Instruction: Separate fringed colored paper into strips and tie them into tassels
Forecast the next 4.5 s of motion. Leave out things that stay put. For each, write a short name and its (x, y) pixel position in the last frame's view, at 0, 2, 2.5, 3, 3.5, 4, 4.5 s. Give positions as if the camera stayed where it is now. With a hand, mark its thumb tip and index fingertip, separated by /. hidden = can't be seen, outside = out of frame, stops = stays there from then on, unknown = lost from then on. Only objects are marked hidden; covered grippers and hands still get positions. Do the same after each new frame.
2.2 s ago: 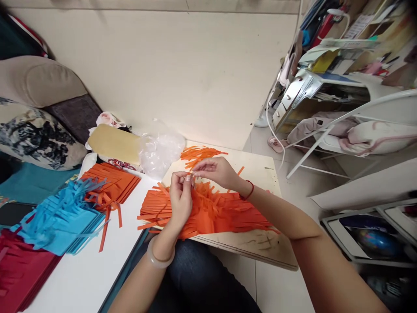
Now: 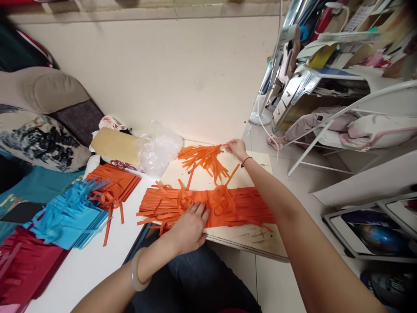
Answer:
stack of orange fringed paper: (206, 208) outside stops
stack of blue fringed paper: (68, 214) (71, 217) (52, 216) (21, 213) (176, 214) (187, 228) (192, 207)
left hand: (204, 233)/(210, 210) (75, 236)/(71, 237) unknown
right hand: (227, 143)/(227, 145) (217, 163)/(213, 154) (217, 162)/(220, 170) (171, 185)/(162, 178) (166, 248)/(161, 193) (182, 247)/(173, 198) (202, 205)/(182, 184)

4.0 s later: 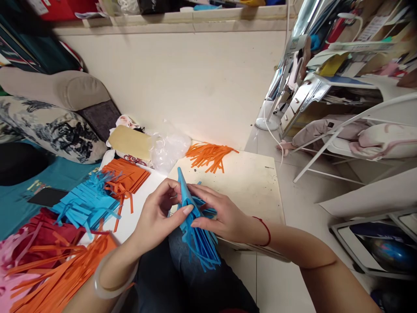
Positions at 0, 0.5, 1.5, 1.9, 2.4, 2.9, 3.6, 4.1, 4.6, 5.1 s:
orange paper tassel: (212, 154) (212, 154) (212, 154) (212, 154) (212, 154) (212, 154) (212, 154) (219, 173) (218, 167) (218, 167)
stack of blue fringed paper: (193, 217) (199, 200) (171, 176) (164, 156) (204, 193) (197, 198) (194, 203) (213, 211) (210, 200) (217, 203)
left hand: (191, 203)/(181, 197) (190, 191)/(187, 185) (168, 176)/(173, 166) (137, 163)/(139, 154) (195, 200)/(201, 197) (187, 200)/(191, 196) (176, 203)/(183, 203) (198, 214)/(207, 212) (207, 208)/(210, 209) (210, 228)/(217, 210)
right hand: (190, 228)/(184, 185) (208, 196)/(191, 175) (188, 176)/(187, 153) (197, 147)/(185, 139) (237, 208)/(222, 190) (203, 187)/(207, 192) (212, 196)/(209, 208) (236, 181)/(241, 182) (214, 202)/(208, 183) (243, 220)/(233, 208)

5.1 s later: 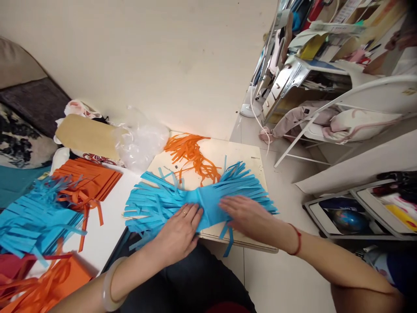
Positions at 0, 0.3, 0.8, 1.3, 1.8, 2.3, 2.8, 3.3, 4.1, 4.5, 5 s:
orange paper tassel: (202, 163) (202, 163) (202, 163) (202, 163) (202, 163) (203, 164) (189, 150) (185, 148) stops
left hand: (197, 231)/(204, 210) (201, 240)/(203, 209) (190, 227)/(202, 210) (143, 216)/(149, 223) (187, 215)/(201, 204) (191, 177)/(198, 170) (189, 146)/(193, 147) (187, 213)/(186, 217) (191, 220)/(204, 208) (191, 219)/(204, 206) (192, 208)/(199, 198)
right hand: (232, 217)/(221, 205) (217, 226)/(208, 218) (208, 215)/(208, 209) (208, 202)/(208, 204) (203, 194)/(211, 197) (207, 201)/(210, 203) (208, 204)/(210, 205) (212, 212)/(214, 213) (207, 196)/(214, 199) (207, 191)/(214, 192) (209, 207)/(203, 200)

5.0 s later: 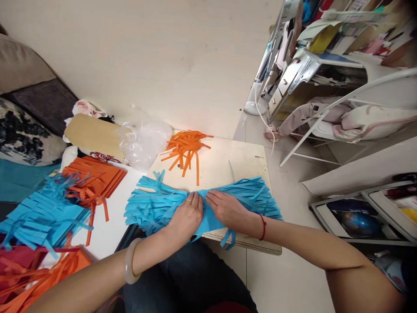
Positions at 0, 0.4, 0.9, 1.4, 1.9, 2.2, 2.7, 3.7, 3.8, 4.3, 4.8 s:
blue fringed paper sheet (tassel): (203, 200) (203, 200) (200, 196) (199, 195) (199, 195) (198, 197) (200, 193) stops
left hand: (194, 208)/(201, 198) (192, 206)/(198, 199) (187, 196)/(186, 203) (184, 194)/(182, 196) (196, 212)/(206, 199) (186, 211)/(191, 199) (194, 197)/(195, 194) (182, 193)/(180, 196) (182, 193)/(180, 196) (189, 199)/(189, 200) (193, 198)/(196, 195)
right hand: (211, 207)/(205, 200) (213, 204)/(210, 202) (213, 192)/(216, 194) (211, 192)/(216, 193) (209, 207)/(198, 195) (215, 208)/(204, 198) (202, 196)/(202, 195) (211, 189)/(215, 191) (211, 190)/(215, 190) (215, 194)/(206, 194) (202, 197)/(203, 195)

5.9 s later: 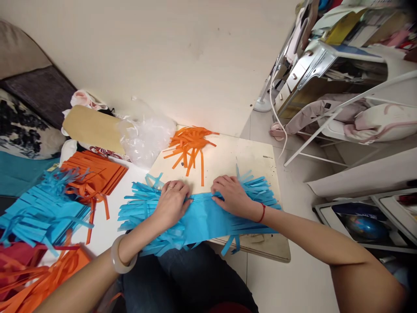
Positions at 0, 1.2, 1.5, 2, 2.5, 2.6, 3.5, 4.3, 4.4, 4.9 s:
blue fringed paper sheet (tassel): (201, 196) (200, 163) (197, 165) (177, 169) (104, 164) (100, 169) (166, 181) (178, 184) (178, 183) (178, 187)
left hand: (190, 198)/(190, 197) (191, 140)/(193, 136) (187, 142)/(188, 135) (145, 135)/(147, 141) (30, 125)/(28, 134) (19, 123)/(30, 132) (168, 177)/(173, 177) (183, 186)/(186, 176) (183, 186)/(186, 173) (184, 186)/(184, 187)
right hand: (214, 197)/(213, 195) (200, 158)/(197, 163) (187, 159)/(188, 162) (153, 157)/(156, 157) (169, 151)/(168, 145) (182, 161)/(183, 147) (173, 175)/(171, 172) (187, 190)/(188, 180) stops

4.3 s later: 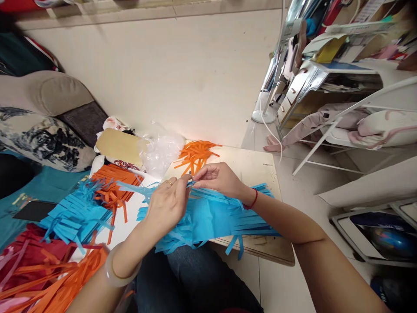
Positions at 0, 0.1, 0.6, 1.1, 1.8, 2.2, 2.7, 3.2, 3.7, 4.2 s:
blue fringed paper sheet (tassel): (186, 185) (186, 185) (186, 189) (185, 184) (193, 148) (197, 150) stops
left hand: (190, 186)/(192, 179) (190, 187)/(193, 177) (190, 187)/(191, 189) (191, 185)/(189, 175) (195, 191)/(196, 182) (202, 237)/(201, 241) (203, 224)/(204, 227) (177, 214)/(181, 218) (181, 211)/(188, 203) (189, 213)/(200, 204)
right hand: (193, 188)/(193, 182) (192, 190)/(193, 184) (193, 189)/(195, 183) (191, 186)/(192, 180) (217, 138)/(216, 137) (219, 222)/(209, 213) (218, 236)/(212, 219) (220, 216)/(217, 215) (213, 199)/(220, 204) (213, 201)/(217, 202)

